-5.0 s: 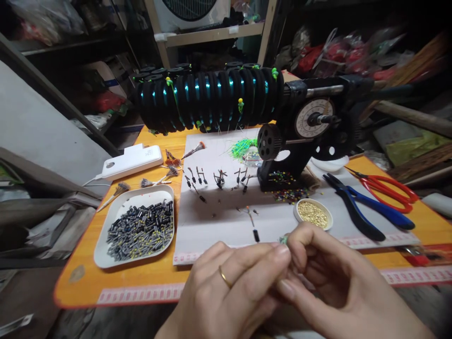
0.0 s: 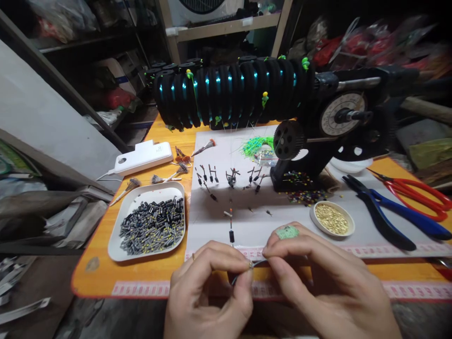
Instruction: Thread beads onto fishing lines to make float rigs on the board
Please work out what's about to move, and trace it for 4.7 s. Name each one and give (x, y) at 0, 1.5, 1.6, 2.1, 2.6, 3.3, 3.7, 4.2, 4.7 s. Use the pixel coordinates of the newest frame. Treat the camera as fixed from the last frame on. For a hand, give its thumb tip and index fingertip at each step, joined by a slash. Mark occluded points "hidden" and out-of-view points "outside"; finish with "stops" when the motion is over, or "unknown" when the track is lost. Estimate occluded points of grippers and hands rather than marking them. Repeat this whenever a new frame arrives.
thin fishing line with small dark beads: (258, 263) (262, 273) (265, 279) (277, 260) (275, 250) (275, 248) (287, 248) (293, 248) (294, 249)
left hand: (241, 268)/(249, 278) (270, 273)/(257, 283) (275, 276)/(259, 283) (261, 265)/(276, 266) (253, 249)/(262, 255) (248, 250)/(257, 256) stops
right hand: (274, 257)/(272, 265) (252, 280)/(255, 269) (266, 275)/(261, 272) (290, 258)/(282, 263) (267, 252)/(265, 249) (274, 252)/(273, 254) (292, 258)/(288, 254) (303, 260)/(296, 252) (308, 261)/(298, 255)

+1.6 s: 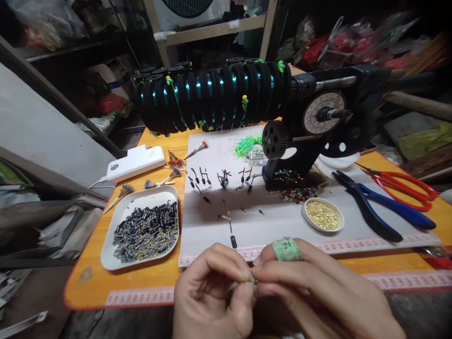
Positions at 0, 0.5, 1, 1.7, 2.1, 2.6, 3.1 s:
thin fishing line with small dark beads: (254, 280) (268, 259) (267, 250) (268, 247) (279, 247) (285, 247) (286, 247)
left hand: (261, 277)/(247, 285) (253, 265)/(267, 266) (246, 250)/(255, 256) (242, 251)/(251, 257) stops
right hand: (255, 276)/(251, 273) (280, 257)/(273, 262) (259, 253)/(257, 249) (267, 252)/(266, 254) (285, 256)/(281, 253) (296, 258)/(289, 251) (301, 258)/(291, 253)

